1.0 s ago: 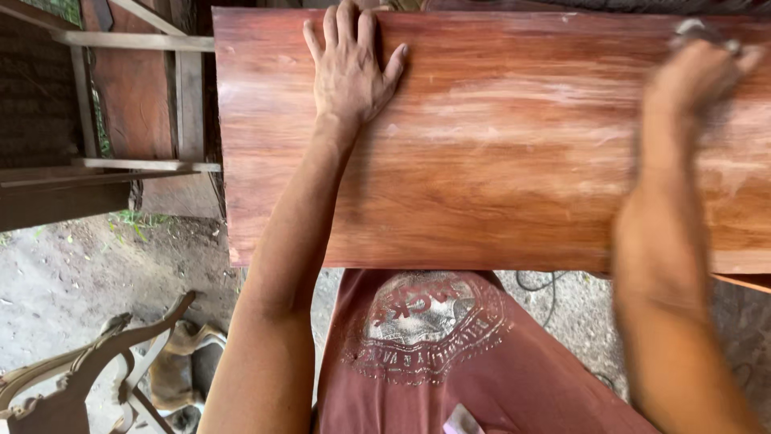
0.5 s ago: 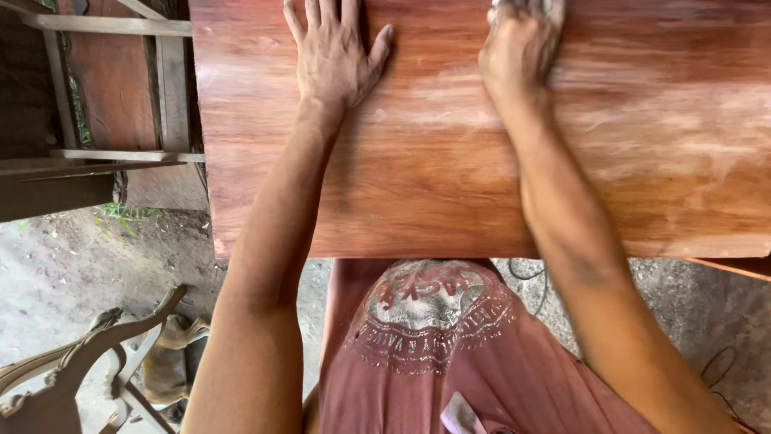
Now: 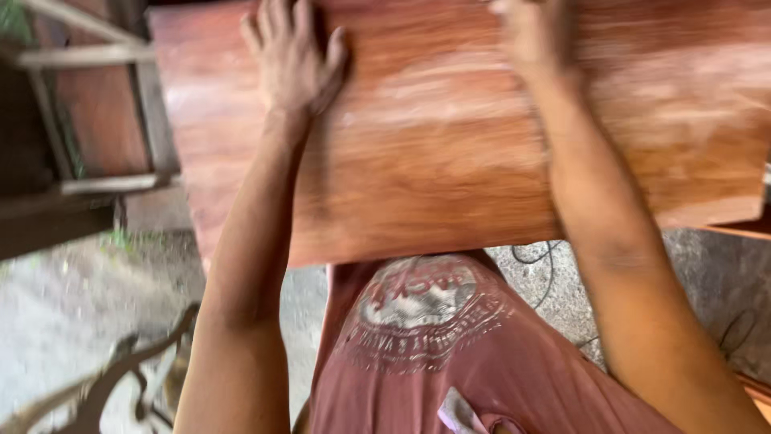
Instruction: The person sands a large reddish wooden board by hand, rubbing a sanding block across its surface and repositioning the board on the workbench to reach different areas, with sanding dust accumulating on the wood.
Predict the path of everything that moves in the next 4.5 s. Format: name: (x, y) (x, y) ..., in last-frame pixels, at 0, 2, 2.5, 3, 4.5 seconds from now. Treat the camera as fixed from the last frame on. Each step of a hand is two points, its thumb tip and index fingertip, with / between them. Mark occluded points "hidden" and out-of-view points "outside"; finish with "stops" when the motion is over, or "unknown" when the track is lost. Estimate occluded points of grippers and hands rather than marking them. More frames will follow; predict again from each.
large reddish wooden board: (464, 127) (451, 129) (441, 131) stops
crumpled pinkish rag: (512, 6) outside (614, 4) (546, 9) hidden
left hand: (338, 30)/outside (338, 44)/(296, 6) (339, 40)/(294, 3) (281, 102)/(252, 63) unknown
right hand: (522, 12)/(502, 4) (687, 10)/(672, 15) unknown

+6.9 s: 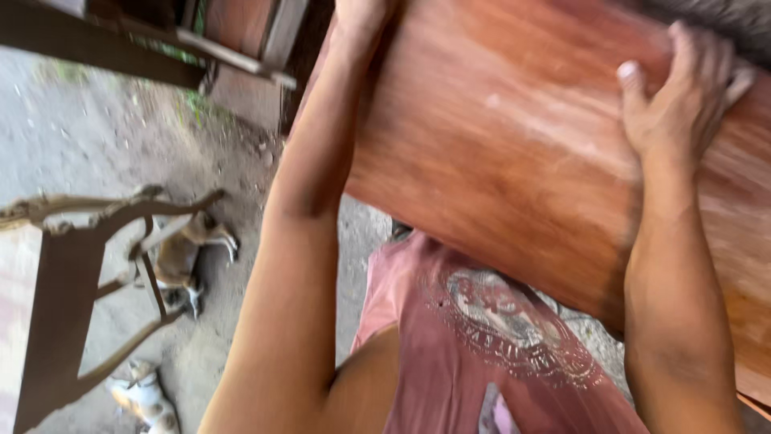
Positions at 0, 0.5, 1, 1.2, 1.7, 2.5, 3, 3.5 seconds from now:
large reddish wooden board: (560, 157) (542, 164) (524, 171) (539, 189) (617, 224) (664, 252) (646, 249) (597, 234)
crumpled pinkish rag: hidden (577, 179) (354, 91) (491, 226) (686, 396) (676, 302) (676, 302) hidden
dark folded sandpaper: hidden hidden hidden hidden hidden (683, 258) outside (696, 344)

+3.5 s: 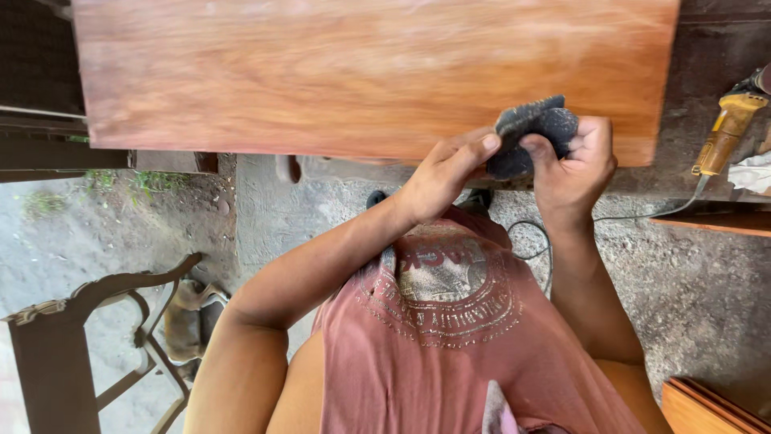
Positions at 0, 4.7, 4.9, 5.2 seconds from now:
large reddish wooden board: (373, 72) (376, 52) (368, 57) (379, 56)
dark folded sandpaper: (530, 135) (319, 38) (263, 33) (185, 27)
left hand: (497, 141)/(523, 140) (318, 72)/(317, 47) (244, 46)/(230, 22) (216, 26)/outside
right hand: (532, 134)/(557, 128) outside outside outside

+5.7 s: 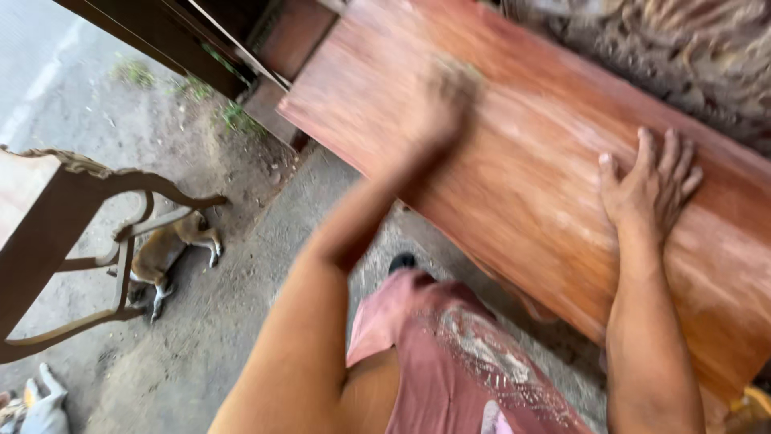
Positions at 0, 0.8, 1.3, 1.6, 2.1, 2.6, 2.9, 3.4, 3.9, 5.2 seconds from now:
large reddish wooden board: (530, 181) (550, 169) (550, 169) (555, 186) (547, 197) (557, 205) (546, 183) (554, 181) (541, 169) (526, 163)
dark folded sandpaper: (458, 78) (485, 187) (453, 181) (682, 258) (477, 89) (443, 58) (491, 72) (431, 38) (468, 51) (418, 42)
left hand: (460, 100)/(467, 61) (471, 164)/(475, 157) (438, 149)/(439, 145) (390, 44)/(363, 15) (372, 45)/(360, 36) (398, 63)/(384, 62) (387, 45)/(373, 34) (389, 43)/(368, 28) (381, 42)/(362, 29) (394, 54)/(378, 32)
right hand: (605, 159)/(646, 133) (492, 201)/(512, 181) (464, 185)/(476, 180) (634, 228)/(654, 223) (482, 111)/(477, 81) (456, 75)/(455, 59) (477, 80)/(477, 64) (445, 59)/(439, 42) (460, 65)/(454, 50) (424, 66)/(414, 40)

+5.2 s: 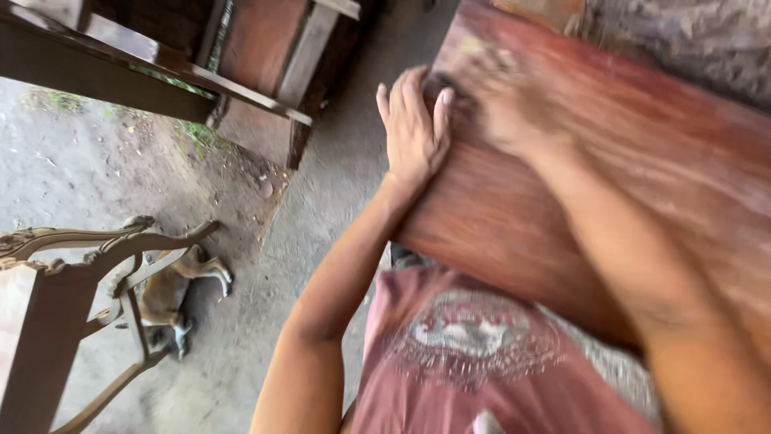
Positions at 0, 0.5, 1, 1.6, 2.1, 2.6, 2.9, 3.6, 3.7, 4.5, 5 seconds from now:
large reddish wooden board: (614, 193) (615, 207) (628, 207) (627, 225) (593, 226) (556, 180) (584, 183) (597, 209) stops
dark folded sandpaper: (472, 66) (512, 45) (484, 28) (513, 118) (541, 150) (540, 223) (751, 391) (648, 369) (653, 370) (662, 364) outside
left hand: (451, 94)/(424, 67) (474, 106)/(448, 70) (473, 91)/(436, 64) (478, 88)/(439, 53) (475, 92)/(433, 54) (457, 82)/(423, 50) (479, 138)/(473, 105) (654, 356)/(659, 351) (659, 352)/(662, 347) (654, 349)/(672, 347) (656, 228)/(689, 208)
right hand: (482, 96)/(468, 65) (501, 71)/(507, 42) (491, 42)/(494, 15) (504, 147)/(490, 123) (523, 177)/(521, 155) (539, 243)/(546, 227) (736, 382)/(756, 374) (670, 376)/(679, 385) (670, 373)/(678, 384) (698, 378)/(711, 370) outside

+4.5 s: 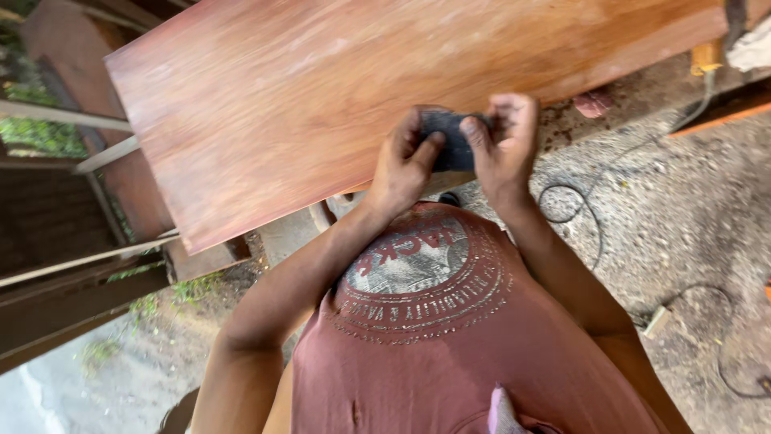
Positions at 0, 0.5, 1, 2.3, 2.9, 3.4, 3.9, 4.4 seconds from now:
large reddish wooden board: (385, 84) (385, 84) (351, 103) hidden (408, 73) (409, 71) (396, 76) (381, 93)
dark folded sandpaper: (453, 139) (616, 59) hidden (305, 85) outside outside outside outside
left hand: (436, 135)/(443, 120) (350, 56)/(332, 22) (313, 13)/outside unknown
right hand: (473, 121)/(495, 103) (604, 74)/(611, 43) (627, 54)/(625, 50) (330, 92)/(327, 88) outside outside outside outside

